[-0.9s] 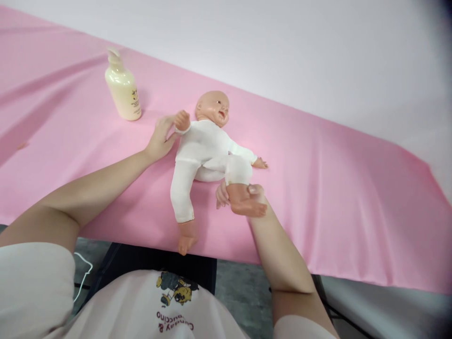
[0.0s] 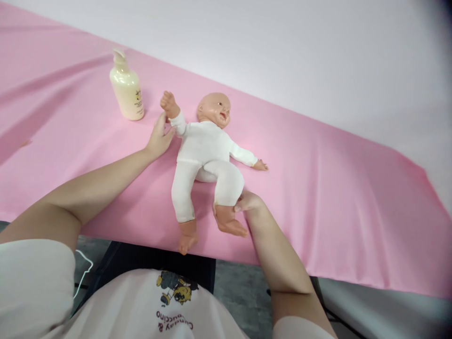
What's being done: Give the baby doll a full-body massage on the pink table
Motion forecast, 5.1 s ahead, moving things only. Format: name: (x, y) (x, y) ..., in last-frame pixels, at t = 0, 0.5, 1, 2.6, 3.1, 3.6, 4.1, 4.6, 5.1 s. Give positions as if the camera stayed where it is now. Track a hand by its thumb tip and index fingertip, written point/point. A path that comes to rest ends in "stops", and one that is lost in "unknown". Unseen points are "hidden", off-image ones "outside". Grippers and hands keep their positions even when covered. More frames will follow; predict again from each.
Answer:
left hand: (177, 128)/(175, 114) (167, 117)/(163, 113) (189, 142)/(194, 132) unknown

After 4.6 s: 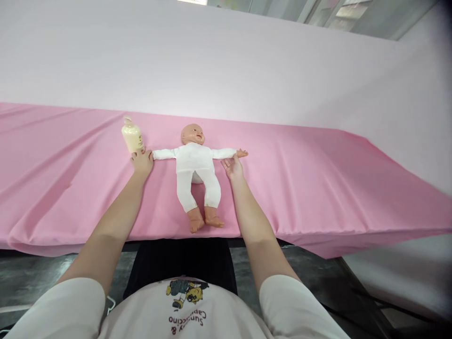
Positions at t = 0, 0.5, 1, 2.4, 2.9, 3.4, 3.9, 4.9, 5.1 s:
left hand: (152, 154)/(151, 152) (184, 168)/(177, 186) (195, 185)/(192, 184) (186, 162)/(188, 170) (189, 176)/(193, 185) (193, 219)/(195, 223) (184, 197)/(191, 205) (184, 180)/(192, 192) (177, 198)/(188, 206)
right hand: (234, 153)/(232, 152) (234, 152)/(231, 151) (233, 152)/(230, 151) (210, 160)/(212, 150) (210, 161)/(211, 152) (235, 158)/(231, 156) (228, 154)/(234, 150) (213, 161)/(214, 153) (220, 157)/(225, 149)

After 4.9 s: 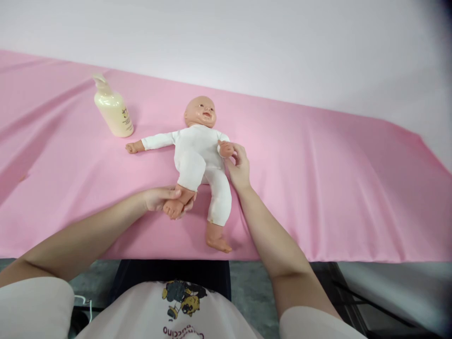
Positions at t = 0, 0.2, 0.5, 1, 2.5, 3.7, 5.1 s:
left hand: (179, 192)/(191, 203) (167, 225)/(183, 228) (158, 238)/(176, 243) (160, 228)/(174, 237) (164, 218)/(176, 230) (183, 171)/(188, 195) (167, 207)/(177, 222)
right hand: (224, 156)/(226, 144) (234, 151)/(242, 139) (246, 148)/(249, 144) (249, 149)/(249, 146) (239, 150)/(248, 137) (225, 157)/(226, 145) (259, 145)/(257, 141)

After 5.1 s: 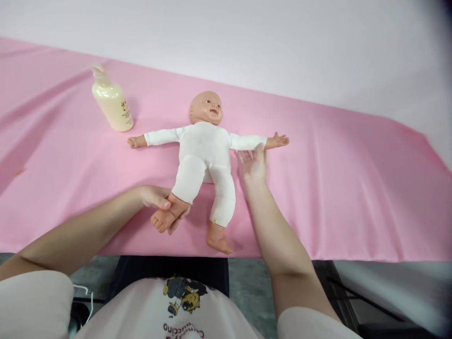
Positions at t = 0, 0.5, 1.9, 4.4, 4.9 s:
left hand: (168, 204)/(178, 219) (179, 164)/(181, 187) (172, 221)/(180, 236) unknown
right hand: (262, 142)/(260, 137) (224, 156)/(228, 142) (261, 144)/(255, 143) (249, 146)/(270, 131) (221, 159)/(221, 148)

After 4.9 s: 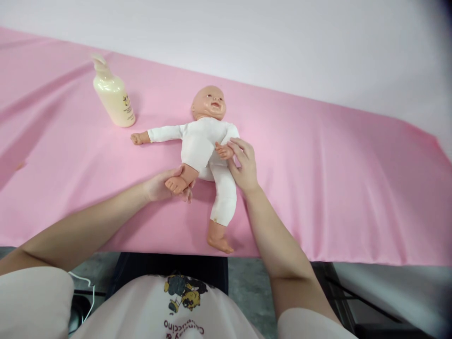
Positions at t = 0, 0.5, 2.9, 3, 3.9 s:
left hand: (182, 163)/(189, 190) (176, 206)/(188, 219) unknown
right hand: (224, 157)/(225, 145) (241, 146)/(254, 131) (244, 145)/(266, 130) (238, 148)/(255, 133) (246, 145)/(268, 128)

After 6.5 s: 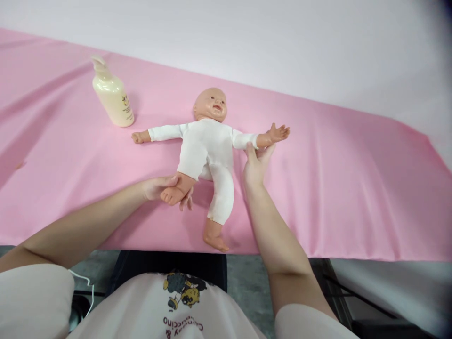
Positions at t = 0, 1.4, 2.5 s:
left hand: (176, 176)/(185, 200) (173, 231)/(186, 241) (189, 189)/(199, 204)

